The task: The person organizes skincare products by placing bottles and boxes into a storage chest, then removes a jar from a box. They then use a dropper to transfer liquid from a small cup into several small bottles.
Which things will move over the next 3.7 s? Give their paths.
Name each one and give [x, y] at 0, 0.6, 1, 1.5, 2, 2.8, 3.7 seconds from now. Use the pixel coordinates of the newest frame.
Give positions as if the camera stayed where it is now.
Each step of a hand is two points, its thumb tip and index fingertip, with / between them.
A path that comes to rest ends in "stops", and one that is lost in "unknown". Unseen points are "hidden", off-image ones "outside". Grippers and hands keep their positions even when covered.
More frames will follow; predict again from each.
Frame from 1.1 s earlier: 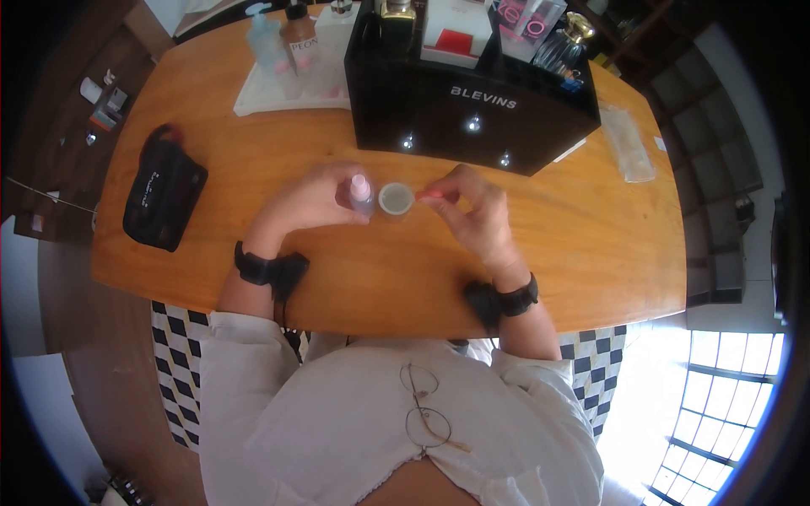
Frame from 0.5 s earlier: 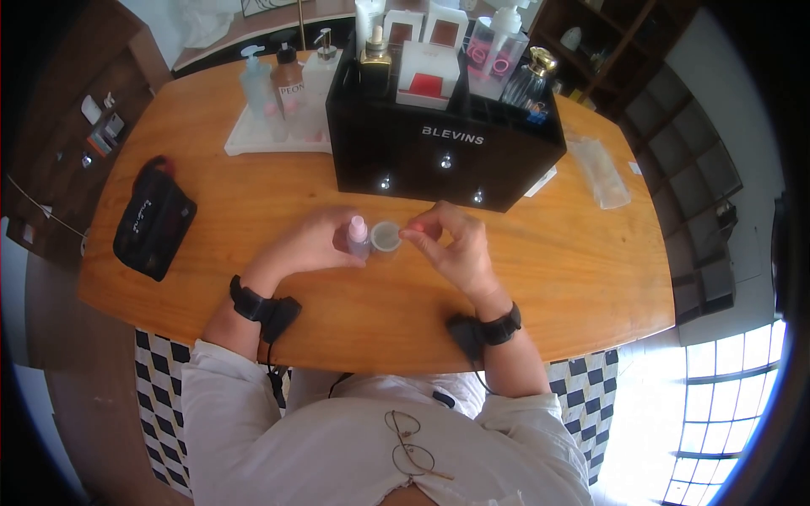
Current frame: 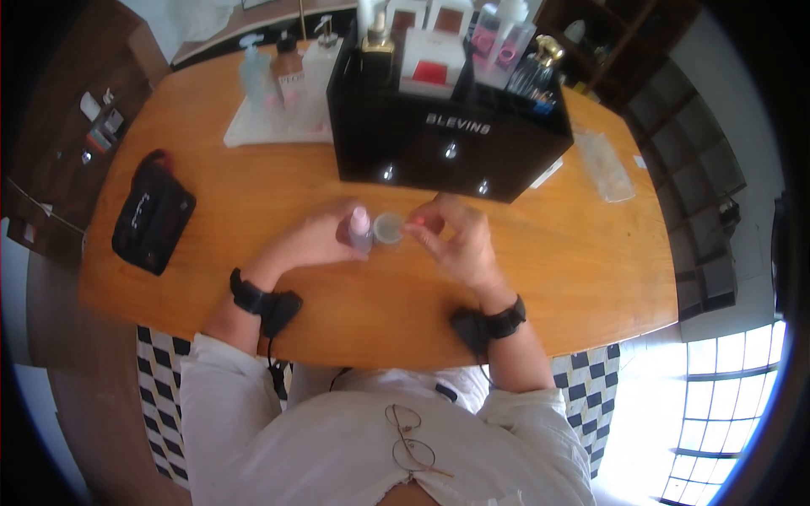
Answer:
small clear spray bottle with pink top: [361, 229] [353, 215] [346, 181] [344, 180] [343, 179] [280, 155] [268, 153]
left hand: [363, 256]/[362, 225] [360, 228]/[351, 204] [358, 219]/[360, 188] [355, 213]/[360, 177] [343, 190]/[358, 179] [292, 162]/[282, 156] [281, 167]/[269, 155]

